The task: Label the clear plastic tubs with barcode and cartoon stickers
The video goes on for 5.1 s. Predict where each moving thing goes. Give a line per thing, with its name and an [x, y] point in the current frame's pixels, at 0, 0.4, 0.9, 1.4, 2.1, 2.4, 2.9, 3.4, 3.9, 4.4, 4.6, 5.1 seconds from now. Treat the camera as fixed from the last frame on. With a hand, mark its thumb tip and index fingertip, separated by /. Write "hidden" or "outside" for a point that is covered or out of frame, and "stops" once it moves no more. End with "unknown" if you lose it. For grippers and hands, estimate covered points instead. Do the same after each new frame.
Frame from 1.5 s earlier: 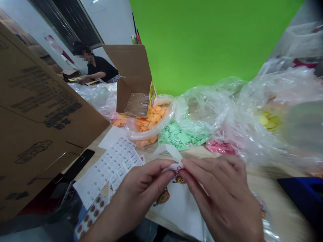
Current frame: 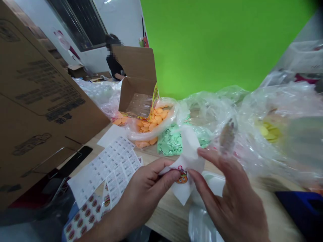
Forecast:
clear plastic clamshell tub: [206, 212] [206, 212] [206, 212] [206, 212] [215, 220] [214, 217] [217, 221] outside outside hidden hidden hidden
nearly empty cartoon sticker sheet: [186, 165] [194, 173] [180, 185] [150, 155] [139, 143] stops
cartoon burger sticker: [228, 136] [224, 139] [199, 150] [297, 143] [243, 153] [256, 157] [234, 177] [305, 182] [279, 189] [221, 191] [219, 189] [218, 188]
cartoon burger sticker: [181, 175] [187, 183] [173, 194] [250, 180] [223, 186] [220, 184] [223, 202] [275, 232] [257, 218] hidden hidden hidden
left hand: [180, 173]/[184, 178] [187, 179]/[200, 175] unknown
right hand: [197, 173]/[213, 154] [199, 182]/[219, 159] [189, 184]/[198, 160] [272, 173]/[302, 152] [231, 183]/[248, 160] [226, 182]/[253, 164] [228, 203]/[263, 181] [307, 221]/[322, 197] [262, 216]/[277, 198] [227, 185]/[231, 169] [226, 185]/[231, 171] [224, 189]/[228, 173]

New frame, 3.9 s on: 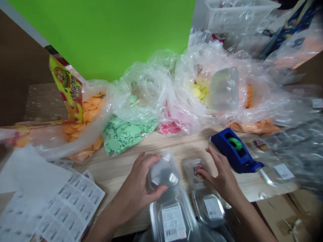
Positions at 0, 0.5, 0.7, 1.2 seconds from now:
clear plastic clamshell tub: [169, 196] [167, 201] [166, 200] [164, 201]
cartoon burger sticker: [209, 141] [161, 177] [160, 174] [160, 173]
left hand: [161, 185]/[160, 159] [163, 188]/[154, 158] stops
right hand: [202, 168]/[208, 149] [165, 167]/[169, 147] [166, 167]/[170, 148] [167, 170]/[167, 153]

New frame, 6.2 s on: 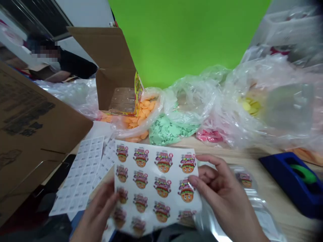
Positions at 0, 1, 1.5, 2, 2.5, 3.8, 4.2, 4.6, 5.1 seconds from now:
clear plastic clamshell tub: [209, 215] [209, 215] [209, 215] [209, 215] [217, 186] [208, 172] [242, 186] [249, 197] [263, 185]
cartoon burger sticker sheet: [154, 188] [182, 220] [197, 209] [181, 199] [200, 214] hidden [197, 177] [189, 180] [181, 194]
cartoon burger sticker: hidden hidden hidden hidden [216, 162] [218, 176] [235, 175] [247, 174] [257, 167]
left hand: [117, 189]/[119, 180] [180, 204]/[192, 212] [170, 177]/[168, 197] [178, 184]/[181, 189] [192, 194]/[199, 201] unknown
right hand: [192, 176]/[195, 160] [198, 204]/[191, 201] [203, 228]/[194, 228] [223, 182]/[220, 186] [219, 161]/[221, 145] [210, 177]/[218, 168] [293, 203]/[262, 174] [252, 173]/[254, 166] [204, 189]/[195, 177]

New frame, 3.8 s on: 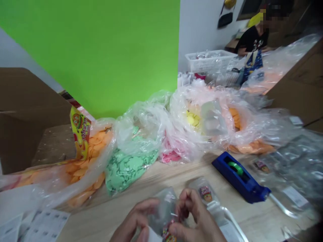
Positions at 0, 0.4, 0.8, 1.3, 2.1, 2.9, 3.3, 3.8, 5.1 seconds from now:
clear plastic clamshell tub: [168, 218] [189, 239] [214, 216] [211, 212] [211, 212] [211, 212] [211, 212] hidden hidden
clear plastic clamshell tub: hidden hidden [171, 233] [171, 233] [171, 233] outside outside [220, 218] outside
cartoon burger sticker: [170, 232] [192, 208] [205, 193] [192, 213] hidden hidden hidden hidden hidden
cartoon burger sticker: hidden hidden hidden outside [175, 208] [162, 213] [169, 230] [214, 199] outside
right hand: [170, 226]/[177, 205] outside/[204, 208] [208, 189]/[210, 177] outside [182, 199]/[180, 187] [177, 198]/[178, 179] [175, 227]/[182, 192] [214, 189]/[211, 174] outside

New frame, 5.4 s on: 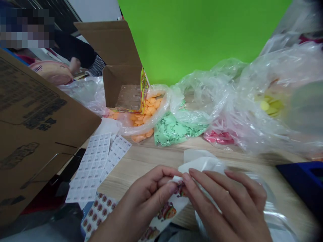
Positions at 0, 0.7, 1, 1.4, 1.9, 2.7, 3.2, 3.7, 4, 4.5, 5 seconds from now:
clear plastic clamshell tub: [219, 202] [219, 202] [219, 202] [219, 201] [218, 198] [295, 219] [266, 211] stops
cartoon burger sticker sheet: [172, 202] [164, 203] [178, 182] [197, 209] [199, 201] [187, 191] [176, 194] [153, 209] [150, 203] [155, 204] [154, 210]
cartoon burger sticker: [179, 188] [225, 177] [218, 177] [211, 175] [212, 186] [310, 217] [258, 191] stops
cartoon burger sticker: hidden hidden hidden hidden hidden hidden hidden [191, 205] [190, 205] [194, 211] [191, 214]
left hand: [175, 182]/[180, 180] [161, 191]/[166, 197] [187, 201]/[202, 214] [193, 190]/[206, 198] [194, 180]/[208, 187] [186, 165]/[193, 175] [170, 159]/[171, 161] [160, 152]/[161, 144] [163, 155]/[164, 147] [164, 156]/[165, 148] [167, 158]/[170, 152]
right hand: [197, 198]/[184, 181] [239, 168]/[242, 152] [229, 168]/[230, 153] [226, 168]/[229, 155] [221, 183]/[226, 166] [304, 196]/[282, 171] [249, 192]/[245, 171] [196, 205]/[185, 184] [198, 209]/[185, 202] [203, 218]/[189, 206] [201, 218]/[187, 213]

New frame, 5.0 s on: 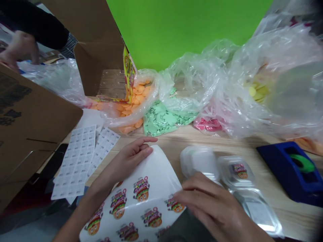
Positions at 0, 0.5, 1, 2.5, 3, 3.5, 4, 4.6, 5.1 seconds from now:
clear plastic clamshell tub: [201, 169] [201, 169] [201, 169] [206, 183] [261, 202] [248, 189] stops
cartoon burger sticker sheet: [139, 202] [142, 199] [148, 187] [174, 178] [167, 186] [174, 183] [166, 183] [156, 186] [155, 184]
cartoon burger sticker: [175, 204] [177, 199] [219, 179] [202, 173] [271, 185] [243, 173] stops
left hand: [154, 148]/[158, 142] [158, 152]/[162, 150] [152, 154]/[153, 154] [182, 159]/[191, 146] [181, 167]/[194, 155] [171, 139]/[173, 141] [156, 175]/[165, 156] [155, 171]/[160, 151] [154, 161]/[160, 147]
right hand: [187, 204]/[172, 201] [183, 202]/[171, 196] [223, 174]/[221, 174] [203, 167]/[214, 149] [263, 168]/[262, 152] [205, 192]/[205, 160] [189, 175]/[185, 152] [181, 180]/[170, 172] [183, 187]/[173, 191]

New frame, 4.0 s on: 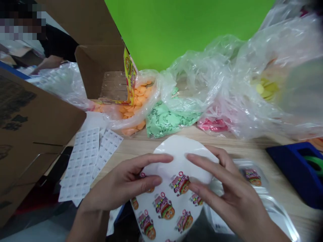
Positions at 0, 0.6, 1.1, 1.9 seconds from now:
cartoon burger sticker sheet: [171, 192] [160, 195] [159, 193] [159, 181]
left hand: [160, 183]/[169, 162] [159, 178]/[163, 157] [158, 167]/[163, 151] [162, 164]/[170, 156]
right hand: [195, 181]/[190, 157] [187, 187]/[175, 180] [190, 196]/[179, 200] [180, 179]/[174, 177]

